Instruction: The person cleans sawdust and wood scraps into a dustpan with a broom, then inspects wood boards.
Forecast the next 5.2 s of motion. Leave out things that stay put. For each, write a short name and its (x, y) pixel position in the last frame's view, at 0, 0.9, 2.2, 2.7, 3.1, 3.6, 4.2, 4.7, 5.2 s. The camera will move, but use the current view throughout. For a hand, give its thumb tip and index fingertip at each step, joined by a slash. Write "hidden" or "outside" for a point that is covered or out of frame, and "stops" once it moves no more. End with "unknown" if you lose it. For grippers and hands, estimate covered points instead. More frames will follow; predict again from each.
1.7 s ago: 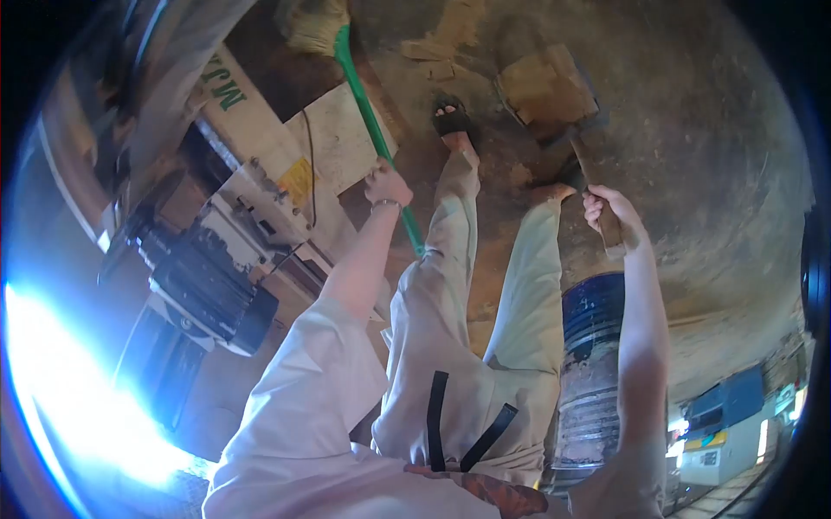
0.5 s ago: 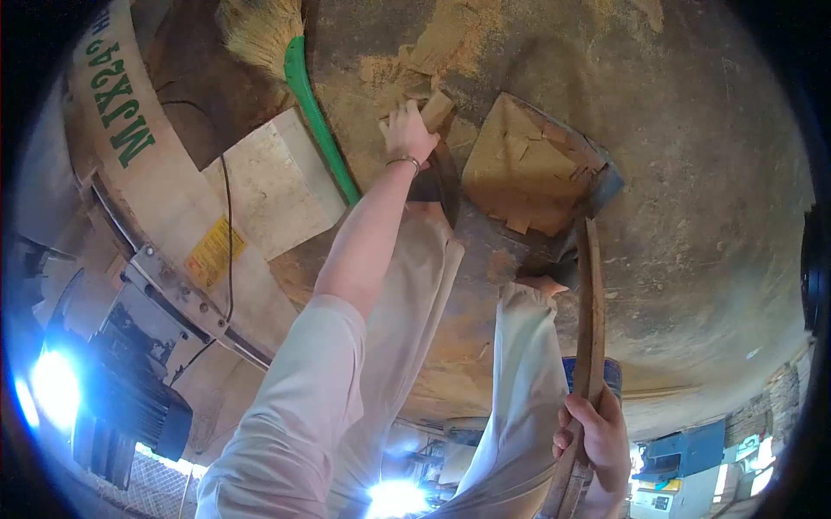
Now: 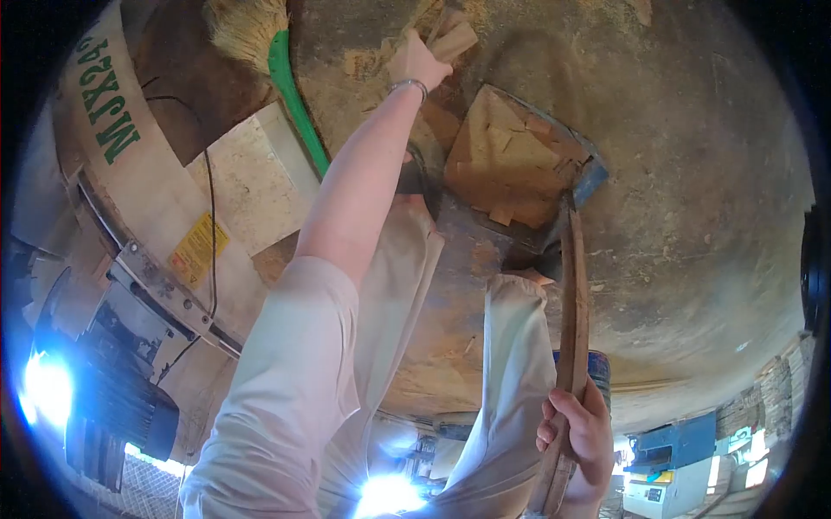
straw broom with green handle: (291, 99) (303, 110) (297, 358) (511, 447) (553, 483) (574, 509) outside hidden hidden
blue dustpan with wooden handle: (525, 166) (520, 163) (653, 401) outside outside outside outside outside hidden
handful of wood scraps: (449, 42) (518, 205) (606, 336) outside outside outside hidden hidden hidden
left hand: (452, 68)/(420, 44) (357, 194)/(338, 190) (302, 449)/(285, 433) outside/(437, 497) outside outside outside (723, 493)/(714, 498) unknown
right hand: (556, 391)/(558, 382) (591, 380)/(578, 369) (562, 476)/(559, 475) outside outside outside (517, 504)/(515, 497) (734, 492)/(730, 483) unknown

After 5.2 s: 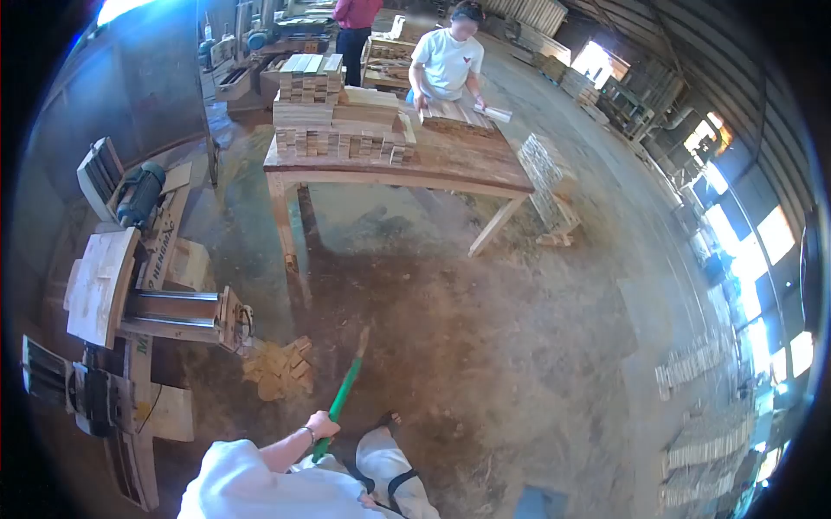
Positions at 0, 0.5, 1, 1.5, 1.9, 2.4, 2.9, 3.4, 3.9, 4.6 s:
straw broom with green handle: (344, 389) (343, 348) (306, 392) (321, 354) (279, 370) (217, 380) (235, 383) (264, 380) (223, 398) (281, 371)
blue dustpan with wooden handle: (539, 503) (436, 285) (335, 297) (329, 332) (329, 325) (304, 357) (264, 345) (273, 330) (271, 330) (283, 329)
left hand: (340, 428)/(335, 428) (352, 371)/(343, 367) (342, 426)/(330, 424) (350, 357)/(348, 361) (316, 385)/(303, 392) (225, 398)/(215, 387) (238, 408)/(230, 393) (267, 424)/(256, 408) (234, 422)/(224, 414) (284, 392)/(276, 383)
right hand: (453, 478)/(448, 484) (468, 310)/(468, 317) (375, 295)/(378, 295) (367, 326)/(369, 326) (363, 338)/(366, 337) (327, 366)/(327, 366) (272, 351)/(275, 349) (280, 346)/(283, 344) (299, 336)/(301, 337) (279, 354)/(282, 358)

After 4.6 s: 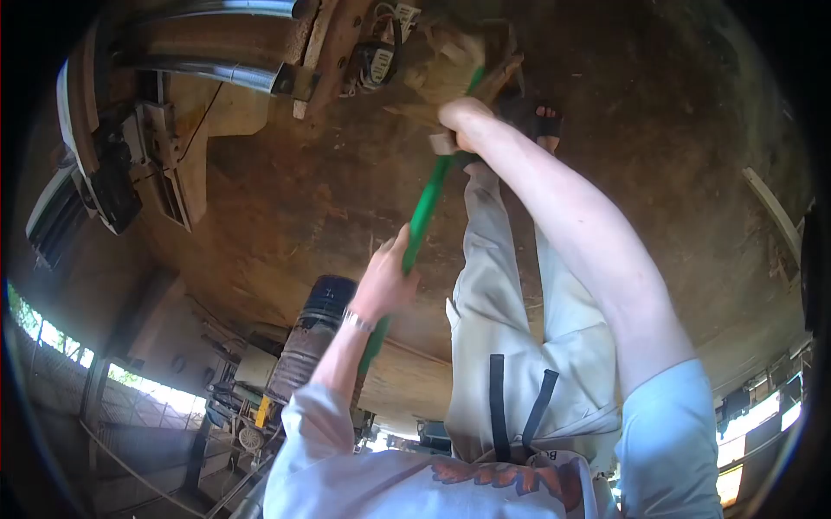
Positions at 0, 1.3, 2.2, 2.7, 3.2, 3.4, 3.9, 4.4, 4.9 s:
straw broom with green handle: (428, 201) (467, 164) (497, 73) (439, 191) (429, 168) (508, 181) (428, 250) (410, 199) (418, 168)
blue dustpan with wooden handle: (480, 67) (509, 46) (600, 53) (576, 54) (529, 46) (511, 43) (529, 64) (532, 66) (533, 71)
left hand: (411, 270)/(407, 227) (421, 276)/(419, 231) (449, 174)/(446, 130) (442, 344)/(420, 308) (445, 259)/(433, 237) (513, 267)/(503, 229) (460, 358)/(437, 326) (486, 190)/(483, 185) (521, 124)/(517, 112)
right hand: (443, 116)/(447, 121) (515, 105)/(514, 111) (626, 100)/(632, 105) (653, 122)/(660, 127) (563, 69)/(573, 69) (539, 78)/(549, 79) (635, 120)/(644, 125) (642, 93)/(641, 102) (621, 67)/(621, 74)

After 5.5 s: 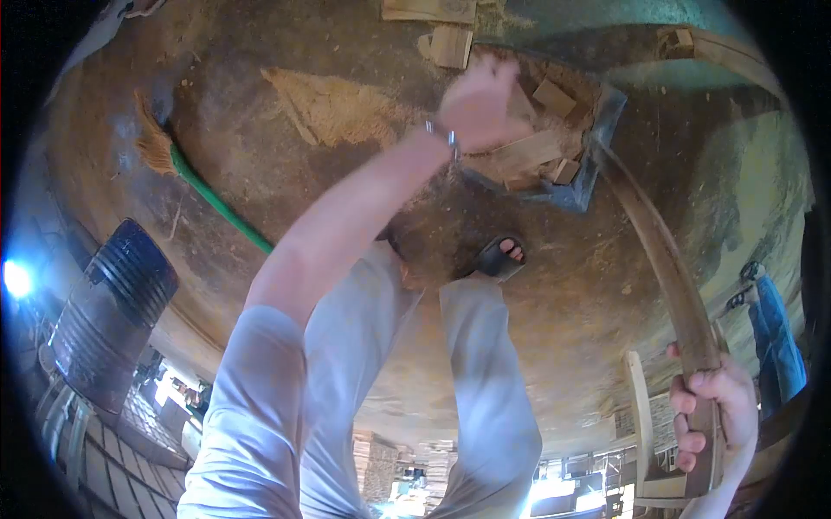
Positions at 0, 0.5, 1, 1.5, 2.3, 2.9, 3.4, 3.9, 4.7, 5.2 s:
straw broom with green handle: (201, 188) (201, 188) (201, 188) (243, 221) (234, 405) (132, 285) (253, 454) (342, 466) (266, 495) (221, 506)
blue dustpan with wooden handle: (548, 132) (528, 118) (508, 128) (516, 131) (493, 170) (574, 223) (572, 328) (516, 330) (443, 289) (161, 505)
handful of flat wood offcuts: (439, 23) (394, 58) (549, 112) (549, 112) (555, 115) (586, 160) (591, 243) (547, 167) (385, 224) (236, 292)
left hand: (513, 126)/(511, 73) (441, 88)/(443, 31) (449, 145)/(413, 97) (304, 252)/(284, 257) (292, 483)/(264, 444) (182, 349)/(157, 293) outside/(250, 513) (374, 498)/(359, 463) (315, 514)/(298, 483) outside/(276, 516)
right hand: (709, 365)/(687, 337) (700, 371)/(680, 346) (699, 350)/(680, 333) (719, 340)/(693, 327) (658, 390)/(646, 371) (591, 433)/(586, 424) (596, 445)/(596, 453) (554, 400)/(553, 423) (558, 436)/(567, 441) outside

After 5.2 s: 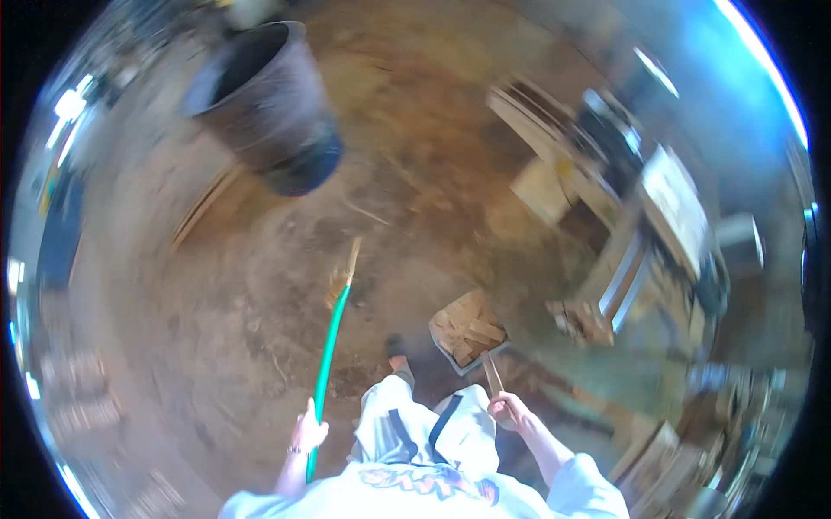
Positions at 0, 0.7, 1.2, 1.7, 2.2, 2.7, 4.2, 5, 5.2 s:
straw broom with green handle: (330, 348) (176, 157) (218, 105) (268, 17) (268, 17) (268, 17) (268, 17) (268, 17) hidden
blue dustpan with wooden handle: (469, 332) (236, 12) (236, 50) hidden hidden hidden hidden hidden hidden
handful of flat wood offcuts: (483, 333) (257, 18) hidden hidden hidden hidden hidden hidden hidden
wooden sliding saw table: (675, 214) (675, 214) (675, 214) (675, 214) (675, 214) (670, 212) (615, 298) stops
left hand: (321, 424)/(305, 397) (229, 208)/(205, 208) (205, 108)/(213, 108) (284, 142)/(285, 142) (503, 133)/(508, 128) (666, 227)/(673, 211) (614, 309)/(610, 309) (619, 320)/(614, 316) (639, 298)/(633, 300)
right hand: (496, 398)/(501, 399) (294, 74)/(300, 73) (267, 75)/(275, 77) (401, 142)/(411, 150) (468, 269)/(464, 274) (564, 384)/(557, 388) (635, 355)/(637, 358) (633, 323)/(638, 332) (649, 342)/(647, 346)

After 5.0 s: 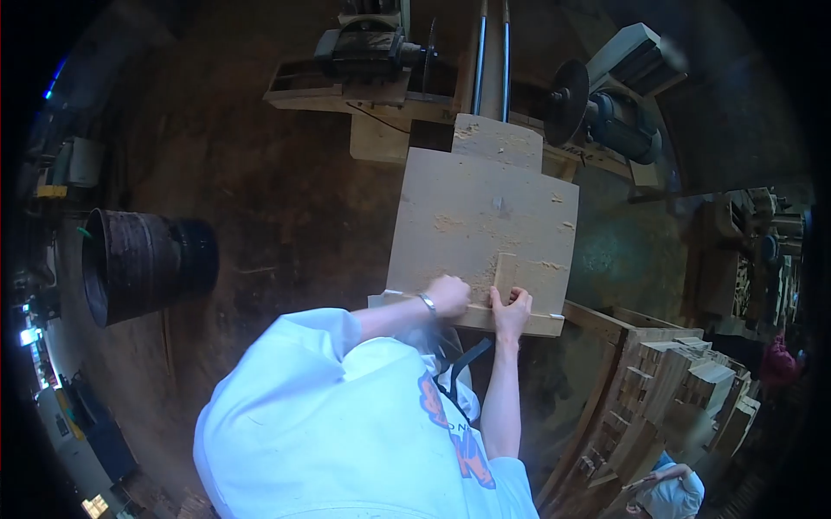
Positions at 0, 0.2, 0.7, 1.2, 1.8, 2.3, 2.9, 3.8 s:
rectangular plywood board: (645, 171) (645, 171) (645, 171) (645, 171) (645, 171) (645, 171) (645, 171) (704, 233)
left hand: (463, 304)/(457, 299) (467, 275)/(467, 274) (408, 279)/(406, 278) (522, 420)/(525, 409) (571, 399)/(572, 387) (637, 303)/(634, 294) (645, 201)/(632, 197) (686, 239)/(681, 243)
right hand: (495, 287)/(513, 289) (524, 305)/(529, 306) (483, 419)/(481, 420) (499, 454)/(497, 453) (550, 431)/(548, 426) (630, 360)/(627, 352) (638, 313)/(628, 315) (638, 334)/(627, 330)

